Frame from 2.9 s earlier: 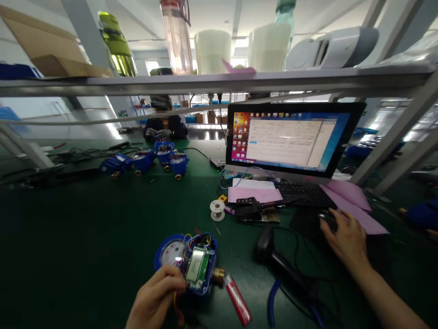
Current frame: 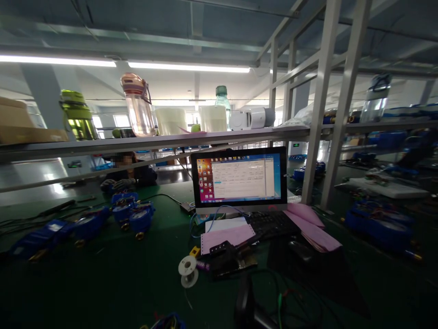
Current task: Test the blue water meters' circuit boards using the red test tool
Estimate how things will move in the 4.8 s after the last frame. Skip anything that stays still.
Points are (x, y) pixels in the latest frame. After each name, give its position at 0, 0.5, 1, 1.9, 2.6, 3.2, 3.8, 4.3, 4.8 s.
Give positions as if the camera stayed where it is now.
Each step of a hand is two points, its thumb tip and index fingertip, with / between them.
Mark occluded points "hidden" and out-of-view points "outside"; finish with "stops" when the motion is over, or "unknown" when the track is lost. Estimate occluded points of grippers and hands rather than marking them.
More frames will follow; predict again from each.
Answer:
blue water meter with open circuit board: (168, 323) (168, 323) outside outside outside outside outside stops
red lighter: hidden hidden hidden (182, 299) (182, 297) (173, 314) outside outside outside

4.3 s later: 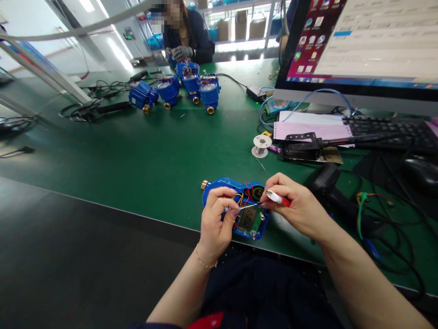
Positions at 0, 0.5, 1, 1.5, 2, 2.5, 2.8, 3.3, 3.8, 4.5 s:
blue water meter with open circuit board: (237, 207) (237, 207) (238, 207) (237, 204) (235, 198) (234, 196) (235, 195) stops
red lighter: (280, 199) (276, 209) (292, 266) (247, 262) (248, 244) (246, 248) (246, 249) (245, 248) (246, 248) (248, 244)
left hand: (235, 207)/(238, 211) (239, 211)/(241, 213) (239, 216)/(242, 217) (233, 217)/(236, 219) (231, 214)/(233, 218) (231, 213)/(233, 217) (231, 214)/(232, 217) (229, 215)/(232, 217) (229, 213)/(232, 217) (228, 211)/(232, 215)
right hand: (261, 202)/(263, 206) (268, 203)/(262, 209) (287, 242)/(267, 255) (244, 226)/(248, 279) (245, 223)/(250, 257) (248, 221)/(246, 251) (247, 220)/(245, 251) (247, 220)/(244, 250) (249, 220)/(243, 245) (253, 217)/(245, 242)

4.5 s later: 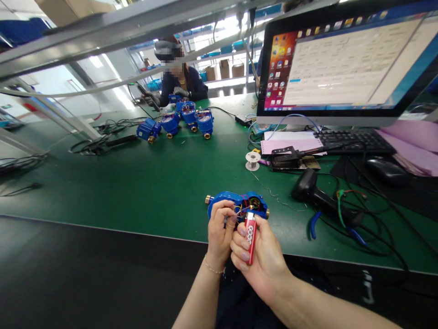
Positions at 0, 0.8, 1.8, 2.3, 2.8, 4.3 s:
red lighter: (250, 238) (252, 234) (252, 234) (252, 234) (249, 238) (268, 190)
left hand: (231, 214)/(234, 217) (232, 213)/(235, 216) (233, 213)/(235, 216) (232, 212)/(235, 215) (233, 212)/(235, 215) (241, 202)/(240, 199)
right hand: (252, 217)/(247, 234) (252, 213)/(253, 236) (254, 212)/(253, 236) (251, 215)/(254, 234) (247, 214)/(247, 239) (254, 199)/(257, 203)

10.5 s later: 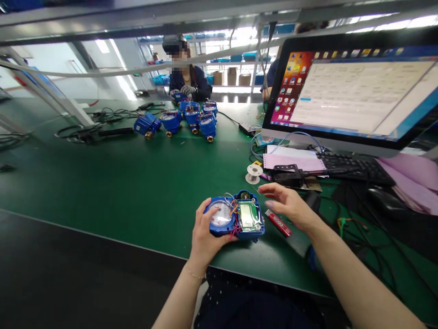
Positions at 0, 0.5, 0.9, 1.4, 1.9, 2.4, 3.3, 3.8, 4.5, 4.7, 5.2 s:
blue water meter with open circuit board: (236, 217) (241, 217) (239, 233) (241, 236) (239, 233) (239, 233) (240, 232) (240, 232) (240, 228) stops
red lighter: (279, 223) (279, 223) (279, 223) hidden hidden hidden hidden hidden (274, 212) (282, 207) (280, 220)
left hand: (235, 235)/(218, 209) (224, 202)/(223, 203) (235, 202)/(232, 205) (233, 207)/(231, 203) (230, 206)/(224, 199) (227, 207)/(226, 216) (230, 208)/(228, 214) (235, 208)/(233, 210) (233, 219)/(232, 221) (230, 218)/(229, 217) (242, 223)/(244, 224)
right hand: (264, 203)/(258, 189) (246, 241)/(248, 198) (236, 263)/(259, 224) (240, 210)/(235, 209) (236, 207)/(234, 210) (241, 209)/(239, 200) (242, 208)/(251, 205) (241, 208)/(248, 206) (279, 221)/(274, 218) (274, 212)/(272, 213) (259, 197)/(275, 225)

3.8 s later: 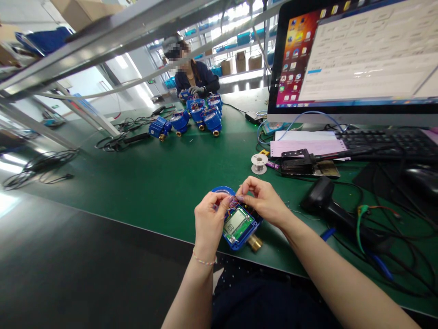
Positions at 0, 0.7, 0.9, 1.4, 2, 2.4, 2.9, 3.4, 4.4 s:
red lighter: hidden (278, 201) (282, 195) (274, 207) (267, 202) stops
left hand: (231, 197)/(230, 199) (229, 207)/(230, 209) (227, 206)/(228, 206) (239, 212)/(242, 212) (246, 209)/(248, 212) (246, 208)/(248, 212) (246, 208)/(248, 212) (246, 208)/(248, 212) (243, 210)/(245, 214)
right hand: (236, 197)/(244, 195) (286, 210)/(281, 207) (276, 201)/(275, 201) (258, 186)/(272, 212) (259, 196)/(270, 209) (259, 195)/(270, 207) (258, 196)/(269, 207) (260, 195)/(270, 207) (257, 195)/(266, 207)

